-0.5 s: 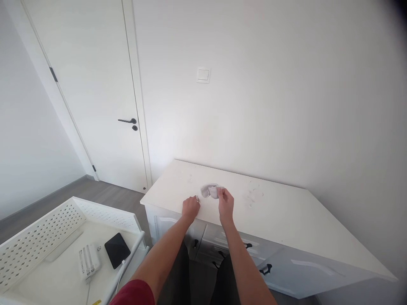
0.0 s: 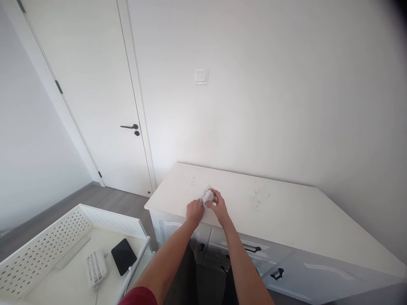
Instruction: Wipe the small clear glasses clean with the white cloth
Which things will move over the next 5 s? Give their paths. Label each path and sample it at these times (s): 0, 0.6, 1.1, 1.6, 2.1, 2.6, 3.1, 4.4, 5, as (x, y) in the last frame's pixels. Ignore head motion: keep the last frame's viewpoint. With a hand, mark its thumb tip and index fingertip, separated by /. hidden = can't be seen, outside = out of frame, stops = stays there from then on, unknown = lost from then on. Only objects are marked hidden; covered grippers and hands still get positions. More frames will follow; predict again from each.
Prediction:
right hand: (207, 202)/(209, 191) (201, 198)/(206, 189) (200, 192)/(202, 190) (199, 199)/(198, 192) (199, 196)/(203, 189) (198, 198)/(206, 188) (199, 200)/(204, 190) (197, 200)/(205, 191) (207, 198)/(215, 189)

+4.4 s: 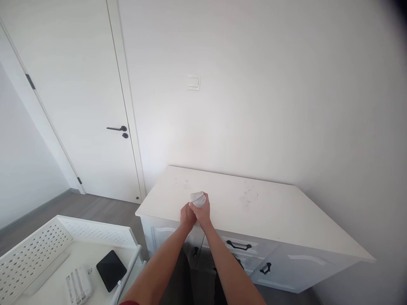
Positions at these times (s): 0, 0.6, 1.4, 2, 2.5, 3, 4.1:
white cloth: (198, 199) (206, 197) (205, 198) (202, 196) (202, 198) (204, 201) (234, 211)
left hand: (198, 209)/(195, 208) (200, 209)/(198, 206) (200, 209)/(197, 205) (201, 207)/(197, 204) (204, 192)/(206, 189) (208, 192)/(206, 190) (181, 209)/(187, 211)
right hand: (192, 204)/(199, 194) (201, 201)/(209, 192) (199, 201)/(207, 192) (198, 199)/(200, 198) (197, 200)/(200, 199) (196, 203)/(200, 193) (227, 208)/(224, 203)

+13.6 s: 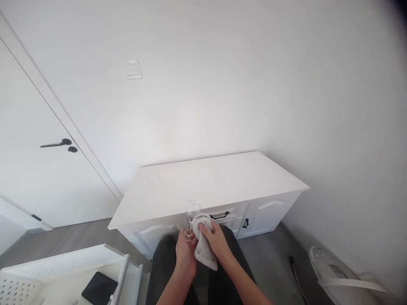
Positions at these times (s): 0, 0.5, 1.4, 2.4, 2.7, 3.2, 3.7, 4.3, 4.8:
white cloth: (203, 240) (216, 240) (226, 207) (221, 195) (221, 194) (220, 195) (187, 243) (169, 238) (166, 244)
small clear stemmed glass: (192, 218) (207, 219) (209, 187) (210, 174) (210, 175) (208, 175) (204, 176) stops
left hand: (186, 228)/(189, 232) (200, 228)/(205, 234) (188, 232)/(194, 238) (186, 249)/(194, 263) (188, 251)/(195, 264) (192, 251)/(196, 266) (186, 238)/(184, 231) (167, 236)/(161, 227) (154, 233)/(152, 226)
right hand: (203, 227)/(200, 225) (216, 228)/(218, 233) (206, 194)/(206, 197) (204, 179)/(207, 177) (203, 179)/(207, 177) (201, 179)/(204, 178) (185, 229)/(179, 216) (178, 225)/(183, 219) (183, 219)/(183, 208)

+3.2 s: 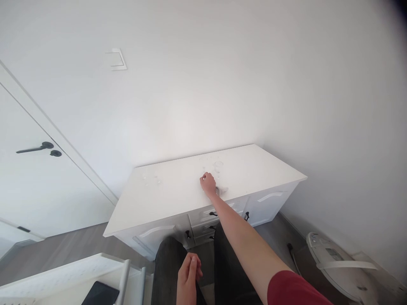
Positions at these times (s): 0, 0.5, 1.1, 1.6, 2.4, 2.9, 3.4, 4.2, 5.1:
white cloth: (221, 191) (192, 247) (171, 246) (168, 252) (173, 241) (192, 246) (209, 249) (181, 177) (166, 183)
small clear stemmed glass: (158, 180) (158, 180) (158, 180) (158, 180) (158, 180) (158, 180) (158, 180) (172, 190) (173, 188)
left hand: (197, 255)/(202, 269) (190, 243)/(187, 234) (169, 245)/(162, 234) (155, 242)/(152, 233) (162, 246)/(163, 235) (155, 222)/(154, 219) (161, 179)/(157, 177) (179, 195)/(175, 189) (179, 199)/(178, 189)
right hand: (201, 177)/(203, 175) (188, 233)/(181, 220) (180, 230)/(185, 223) (186, 223)/(184, 209) (186, 238)/(182, 218) unknown

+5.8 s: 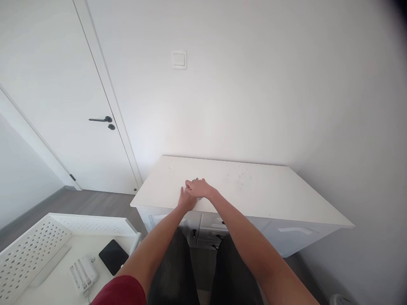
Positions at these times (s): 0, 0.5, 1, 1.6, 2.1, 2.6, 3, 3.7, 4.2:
white cloth: (196, 180) (196, 181) (195, 179) (195, 193) (200, 176) (197, 189) (194, 189) (199, 190) (189, 191)
right hand: (186, 193)/(189, 190) (189, 187)/(188, 189) (192, 188)/(187, 183) (197, 194)/(187, 190) (204, 175)/(200, 172) (197, 183)/(195, 182) (190, 190)/(190, 189) (188, 181)/(190, 178) (196, 192)/(188, 185)

